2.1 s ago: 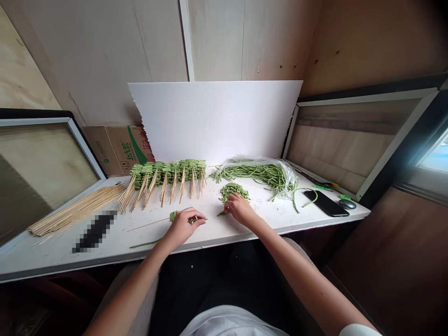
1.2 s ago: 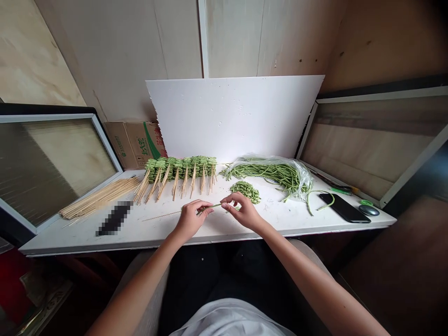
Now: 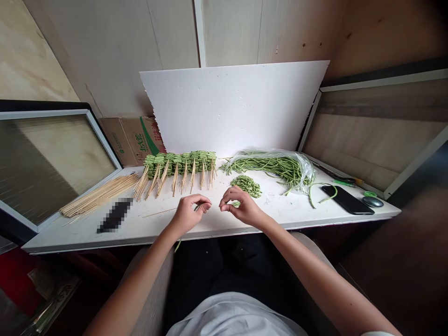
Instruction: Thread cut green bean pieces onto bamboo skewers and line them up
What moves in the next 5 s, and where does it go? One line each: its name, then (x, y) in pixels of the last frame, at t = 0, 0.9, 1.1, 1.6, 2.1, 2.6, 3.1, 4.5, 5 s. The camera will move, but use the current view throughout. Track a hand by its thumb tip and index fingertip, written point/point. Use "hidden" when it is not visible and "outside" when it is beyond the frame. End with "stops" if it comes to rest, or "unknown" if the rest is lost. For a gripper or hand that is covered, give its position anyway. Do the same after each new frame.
long green bean: (196, 209) (183, 234) (209, 201) (212, 199) (208, 209) (210, 212) (213, 205) (201, 196) (200, 201)
left hand: (210, 204)/(211, 206) (209, 201)/(213, 200) (211, 202)/(218, 195) (214, 202)/(215, 200) (219, 207)/(219, 209) (220, 211)/(220, 216) (218, 206)/(218, 205) (201, 195)/(208, 193) (207, 200)/(213, 198)
right hand: (220, 207)/(220, 209) (230, 193)/(229, 196) (219, 203)/(216, 203) (223, 198)/(222, 194) (219, 206)/(221, 206) (220, 213)/(223, 215) (222, 204)/(220, 207) (235, 200)/(233, 201) (237, 198)/(233, 199)

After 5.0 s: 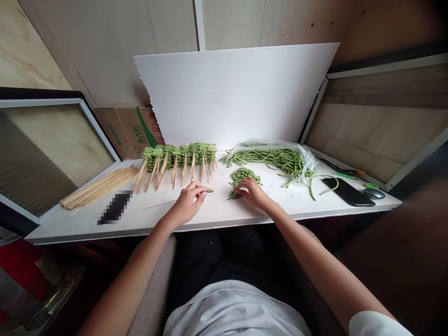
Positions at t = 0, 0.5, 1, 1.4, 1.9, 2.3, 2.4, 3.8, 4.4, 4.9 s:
long green bean: (200, 193) (200, 195) (206, 197) (207, 195) (208, 200) (209, 205) (210, 205) (200, 196) (208, 198) (212, 191)
left hand: (207, 192)/(213, 191) (208, 193)/(214, 192) (213, 197)/(215, 190) (215, 197)/(215, 193) (216, 198)/(216, 202) (213, 203)/(216, 211) (213, 200)/(215, 207) (210, 194)/(213, 196) (217, 200)/(217, 192) (210, 194)/(210, 192)
right hand: (237, 190)/(233, 192) (238, 190)/(233, 194) (227, 187)/(223, 188) (220, 193)/(220, 192) (218, 198)/(219, 200) (223, 202)/(217, 209) (220, 201)/(217, 206) (232, 193)/(230, 194) (219, 196)/(219, 200) (221, 191)/(222, 191)

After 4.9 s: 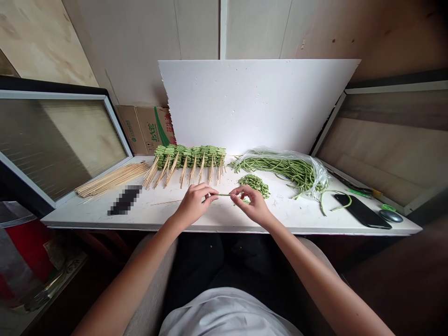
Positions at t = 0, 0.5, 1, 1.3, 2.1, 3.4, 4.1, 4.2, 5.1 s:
long green bean: (221, 194) (221, 201) (209, 201) (208, 206) (222, 193) (215, 190) (211, 188) (211, 189) (216, 194)
left hand: (219, 197)/(219, 195) (225, 203)/(226, 202) (218, 200)/(222, 206) (220, 196)/(219, 198) (218, 190)/(214, 188) (212, 187)/(207, 187) (208, 185)/(204, 186) (208, 186)/(204, 186) (213, 191)/(208, 190)
right hand: (230, 196)/(231, 196) (229, 198)/(227, 201) (230, 199)/(227, 204) (240, 194)/(241, 195) (230, 198)/(230, 196) (230, 255)/(225, 256) (240, 195)/(237, 198) (241, 194)/(237, 199) (241, 195)/(241, 199)

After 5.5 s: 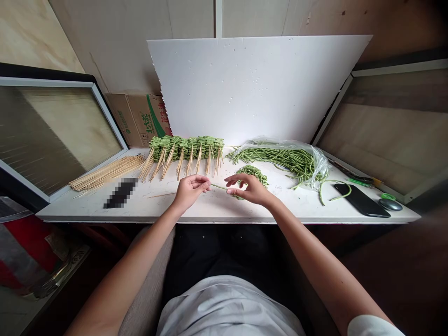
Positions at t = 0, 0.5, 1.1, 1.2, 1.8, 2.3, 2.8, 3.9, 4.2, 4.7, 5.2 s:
bamboo skewer with green bean pieces: (170, 194) (170, 194) (170, 194) (170, 194) (170, 194) (170, 194) (170, 194) (170, 194) (170, 194) (173, 191) (180, 162)
long green bean: (216, 186) (219, 184) (219, 186) (219, 186) (220, 194) (219, 194) (211, 195) (214, 191) hidden hidden hidden
short green bean piece: hidden hidden hidden hidden hidden hidden hidden (216, 191) (222, 179) (225, 176) (245, 165)
left hand: (213, 183)/(208, 181) (217, 187)/(213, 182) (221, 189)/(219, 185) (221, 188)/(219, 185) (217, 190)/(221, 199) (220, 192)/(220, 196) (216, 189)/(217, 197) (216, 185)/(217, 185) (180, 186)/(182, 185) (172, 193)/(172, 194) (190, 176)/(189, 176)
right hand: (227, 190)/(226, 183) (225, 184)/(226, 183) (223, 185)/(223, 187) (222, 186)/(222, 187) (228, 191)/(220, 197) (224, 192)/(219, 194) (220, 194)/(221, 201) (216, 193)/(216, 191) (223, 183)/(224, 183) (227, 180)/(227, 180) (246, 165)/(244, 166)

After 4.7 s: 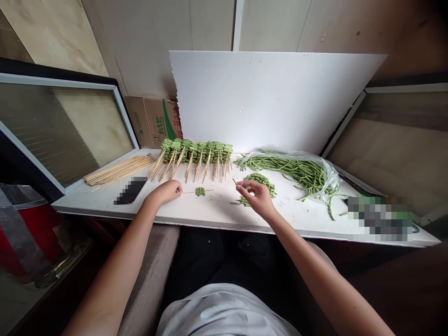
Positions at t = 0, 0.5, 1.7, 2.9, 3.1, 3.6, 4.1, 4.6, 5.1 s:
bamboo skewer with green bean pieces: (190, 192) (222, 168) hidden hidden hidden hidden hidden hidden hidden
short green bean piece: (235, 182) (255, 173) (261, 171) (261, 172) (261, 171) (261, 172) (262, 171) (263, 169) (268, 168)
left hand: (180, 194)/(180, 195) (201, 179)/(200, 179) (208, 181)/(208, 181) (207, 181)/(209, 182) (207, 181)/(210, 182) (210, 183)/(212, 184) (211, 182)/(213, 183) (210, 182)/(215, 179) (210, 187)/(219, 182)
right hand: (237, 186)/(237, 187) (257, 172)/(255, 173) (263, 170)/(258, 171) (262, 171)/(259, 173) (261, 171)/(259, 173) (262, 172)/(260, 174) (263, 172)/(261, 175) (264, 172)/(264, 173) (267, 171)/(267, 173)

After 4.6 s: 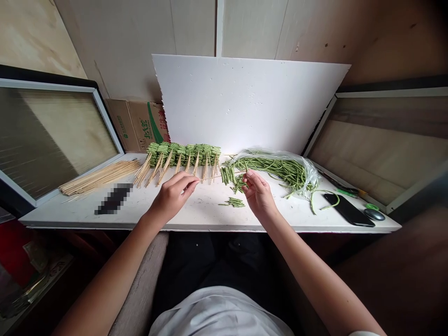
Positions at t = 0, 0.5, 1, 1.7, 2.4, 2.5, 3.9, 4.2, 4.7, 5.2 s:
short green bean piece: (246, 170) (251, 169) (250, 167) (237, 178) (234, 179) (233, 179) (243, 174) stops
left hand: (196, 184)/(201, 182) (196, 190)/(205, 184) (196, 185)/(198, 183) (186, 185)/(199, 185) (190, 185)/(201, 186) (191, 186)/(201, 186) (190, 184)/(197, 185) (190, 184)/(197, 185) (185, 185)/(197, 185) (184, 185)/(198, 185)
right hand: (247, 172)/(248, 173) (249, 171)/(250, 173) (249, 170)/(249, 170) (239, 179)/(240, 180) (235, 179)/(235, 182) (235, 179)/(234, 183) (244, 172)/(242, 175) stops

